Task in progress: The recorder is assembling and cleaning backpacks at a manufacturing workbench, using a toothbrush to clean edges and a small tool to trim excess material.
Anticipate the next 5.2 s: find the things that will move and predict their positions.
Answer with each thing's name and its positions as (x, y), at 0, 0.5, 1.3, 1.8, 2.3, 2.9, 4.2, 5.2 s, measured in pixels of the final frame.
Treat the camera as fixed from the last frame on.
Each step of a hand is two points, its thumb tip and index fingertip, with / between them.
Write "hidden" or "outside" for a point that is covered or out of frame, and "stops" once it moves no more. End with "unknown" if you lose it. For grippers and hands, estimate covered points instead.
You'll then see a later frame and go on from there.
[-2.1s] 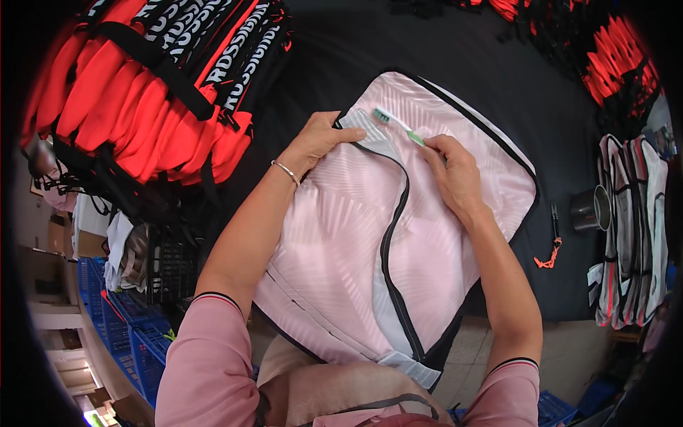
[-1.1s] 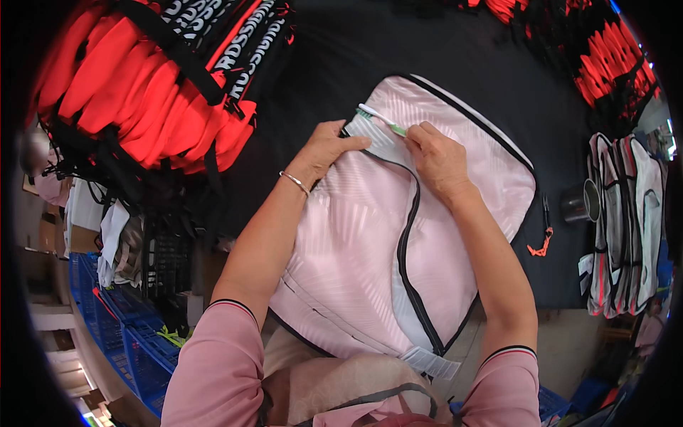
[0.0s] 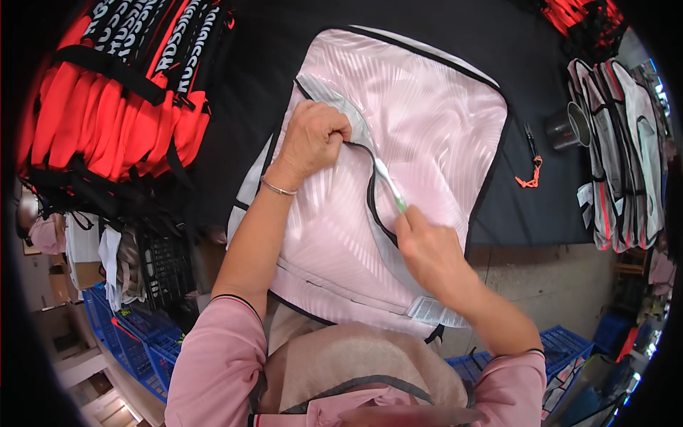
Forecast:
pink zippered fabric bag with black trim: (374, 179) (379, 187) (368, 203) (365, 214) (367, 212) (357, 210) (302, 73) (386, 133)
green and white toothbrush: (397, 197) (394, 231) (419, 275) (451, 294) (456, 289) (397, 269) (598, 133) (592, 131)
left hand: (335, 132)/(339, 137) (331, 128)/(339, 131) (347, 225)/(354, 232) (369, 277)/(376, 274) (376, 292)/(386, 290) (370, 293)/(377, 291) (196, 160)/(215, 151) (280, 100)/(298, 49)
right hand: (404, 227)/(407, 224) (407, 266)/(407, 264) (442, 298)/(442, 293) (479, 318)/(474, 310) (479, 310)/(478, 305) (421, 298)/(425, 296) (604, 141)/(605, 143) (602, 141)/(601, 140)

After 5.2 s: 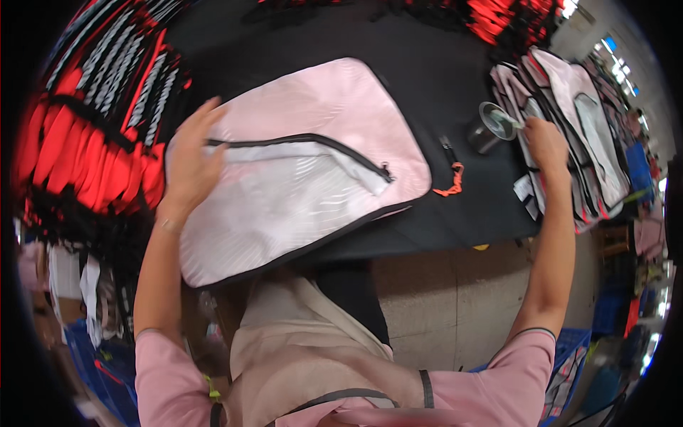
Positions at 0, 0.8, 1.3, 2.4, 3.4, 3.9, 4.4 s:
pink zippered fabric bag with black trim: (299, 169) (280, 202) (279, 207) (268, 226) (283, 242) (279, 241) (292, 243)
green and white toothbrush: (516, 124) (247, 106) (237, 173) (265, 212) (290, 232) (329, 243) (338, 250)
left hand: (214, 150)/(223, 108) (200, 183)/(183, 156) (210, 189)/(206, 163) (219, 231)/(229, 218) (215, 250)/(222, 246) (249, 257)/(258, 236) (321, 292)/(333, 283)
right hand: (528, 129)/(528, 129) (274, 130)/(266, 111) (259, 196)/(244, 174) (294, 210)/(277, 207) (330, 241)/(305, 229) (370, 253)/(340, 241) (383, 274)/(356, 253)

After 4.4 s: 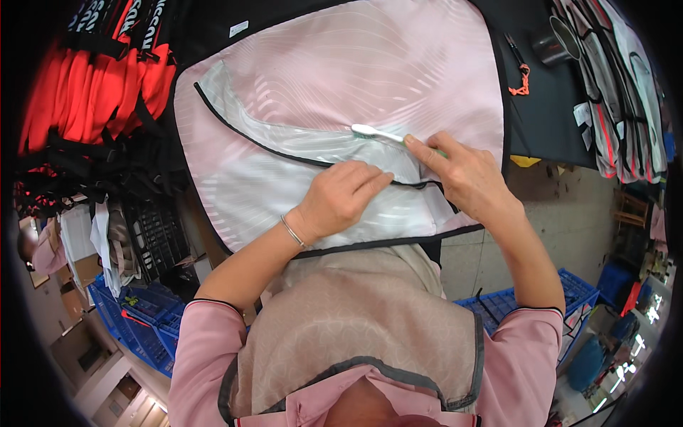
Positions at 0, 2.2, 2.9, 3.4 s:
pink zippered fabric bag with black trim: (341, 128) (361, 145) (322, 23) outside
green and white toothbrush: (397, 139) (431, 207) (571, 169) (566, 96)
left hand: (376, 189)/(392, 177) (400, 217)/(406, 217) outside (263, 58)/(271, 19)
right hand: (448, 172)/(420, 143) (429, 255)/(439, 225) (559, 192)/(569, 178) (570, 108)/(578, 101)

